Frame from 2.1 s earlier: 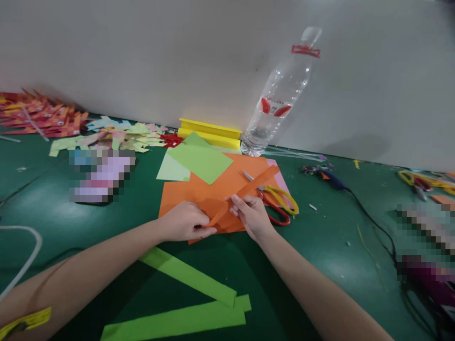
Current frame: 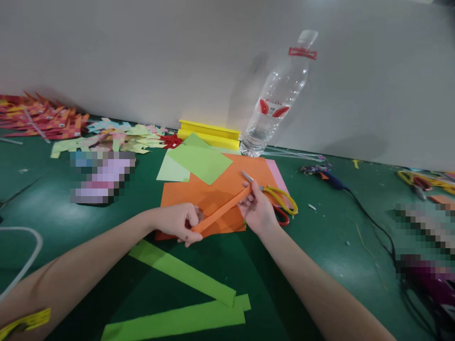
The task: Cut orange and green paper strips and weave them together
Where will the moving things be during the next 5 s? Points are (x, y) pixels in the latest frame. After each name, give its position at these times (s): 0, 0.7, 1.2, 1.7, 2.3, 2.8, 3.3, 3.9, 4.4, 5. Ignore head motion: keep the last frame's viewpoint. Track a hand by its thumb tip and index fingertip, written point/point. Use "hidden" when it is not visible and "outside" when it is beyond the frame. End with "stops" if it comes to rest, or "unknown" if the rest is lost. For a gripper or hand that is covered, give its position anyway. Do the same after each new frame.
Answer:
orange paper strip: (221, 210) (221, 210) (206, 199) (190, 210) (186, 212) (180, 208) (181, 208) (181, 204) stops
red and yellow scissors: (270, 197) (270, 197) (270, 197) (270, 197) (271, 196) (267, 195) (267, 195) (267, 198) (259, 220) (254, 224)
left hand: (201, 238)/(183, 249) (202, 240)/(181, 246) (189, 189)/(179, 201) (205, 209)/(211, 207) (206, 217)/(210, 216) (202, 209)/(207, 208) (203, 209)/(208, 208) (203, 208)/(208, 209) (204, 209)/(208, 205) (207, 212)/(211, 208)
right hand: (254, 179)/(245, 183) (253, 179)/(248, 186) (244, 186)/(243, 185) (222, 205)/(221, 207) (266, 195)/(260, 191) (267, 201)/(272, 193) (269, 201)/(271, 193) (267, 210)/(268, 192) (267, 232)/(258, 211) (262, 237)/(252, 215)

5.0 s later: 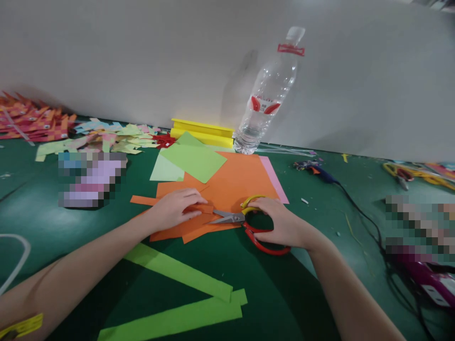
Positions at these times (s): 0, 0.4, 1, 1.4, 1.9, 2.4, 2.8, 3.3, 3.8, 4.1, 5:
orange paper strip: (173, 205) (173, 205) (173, 206) (173, 210) (174, 222) (174, 225) (174, 226) (173, 226) (174, 226) (175, 226) (181, 226)
left hand: (201, 210)/(206, 206) (201, 216)/(214, 210) (202, 220)/(215, 211) (207, 222)/(216, 209) (190, 203)/(211, 206) (187, 203)/(213, 209) (188, 203)/(212, 209) (190, 203)/(212, 210) (190, 203)/(212, 210) (192, 204)/(211, 207) (191, 209)/(211, 210)
right hand: (257, 232)/(246, 211) (255, 229)/(246, 210) (257, 231)/(246, 211) (258, 227)/(250, 210) (258, 227)/(250, 209) (253, 227)/(246, 208) (255, 228)/(248, 209) (250, 231)/(243, 210) (247, 232)/(239, 212) (248, 230)/(241, 212) (250, 229)/(242, 211)

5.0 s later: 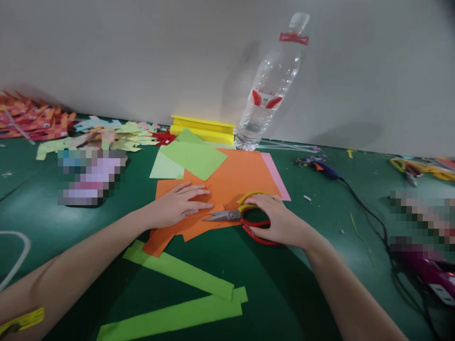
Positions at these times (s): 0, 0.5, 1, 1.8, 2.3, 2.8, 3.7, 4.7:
orange paper strip: (181, 224) (181, 223) (180, 222) (188, 224) stops
left hand: (191, 206)/(212, 208) (188, 206)/(212, 208) (187, 205)/(211, 208) (202, 203)/(215, 200) (197, 204)/(214, 205) (194, 204)/(213, 207) stops

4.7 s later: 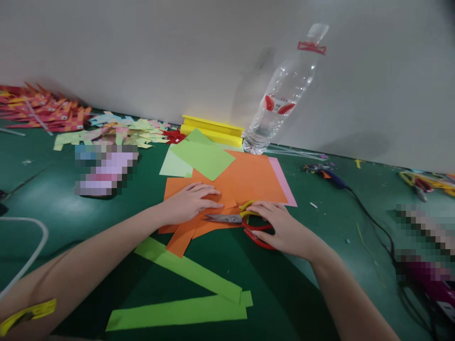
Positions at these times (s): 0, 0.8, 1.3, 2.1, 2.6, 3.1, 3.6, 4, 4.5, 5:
orange paper strip: (196, 221) (196, 221) (194, 222) (199, 223) (201, 223) (210, 220) stops
red and yellow scissors: (246, 220) (238, 217) (233, 218) (239, 221) (243, 219) (253, 218) (251, 219) (262, 220) stops
left hand: (201, 204)/(220, 209) (207, 208)/(220, 208) (205, 205)/(220, 209) (207, 203)/(218, 203) (204, 215)/(217, 211) (215, 207)/(226, 200) (202, 206)/(221, 206) stops
right hand: (253, 230)/(245, 212) (246, 226)/(237, 209) (242, 228)/(234, 210) (246, 233)/(238, 213) (251, 230)/(243, 212) (261, 228)/(254, 210) (258, 229)/(252, 212) (268, 231)/(261, 213) stops

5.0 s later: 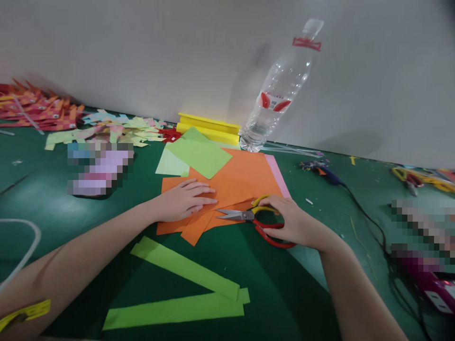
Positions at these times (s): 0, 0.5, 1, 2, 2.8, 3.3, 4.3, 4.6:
red and yellow scissors: (257, 217) (250, 215) (251, 215) (251, 217) (245, 211) (242, 212) (239, 214) (238, 215)
right hand: (262, 228)/(257, 210) (257, 226)/(249, 206) (261, 226)/(252, 206) (259, 229)/(252, 209) (253, 220)/(244, 203) (249, 221)/(242, 204) (247, 224)/(239, 207) (246, 224)/(238, 208)

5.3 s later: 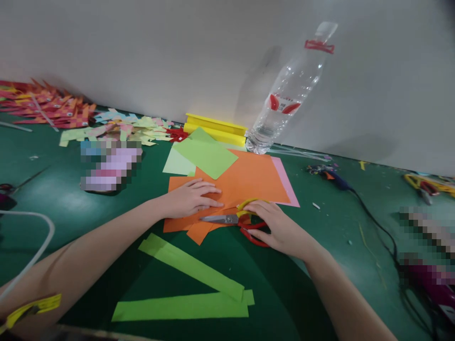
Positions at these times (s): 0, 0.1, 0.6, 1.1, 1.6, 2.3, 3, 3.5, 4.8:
red and yellow scissors: (241, 221) (239, 222) (247, 225) (254, 222) (254, 221) (255, 222) (250, 221) (237, 220) (232, 219)
right hand: (249, 230)/(241, 214) (248, 231)/(240, 215) (253, 234)/(248, 218) (261, 233)/(256, 217) (261, 233)/(257, 216) (260, 233)/(256, 217) (256, 232)/(251, 215) (245, 233)/(237, 214) (240, 229)/(233, 211)

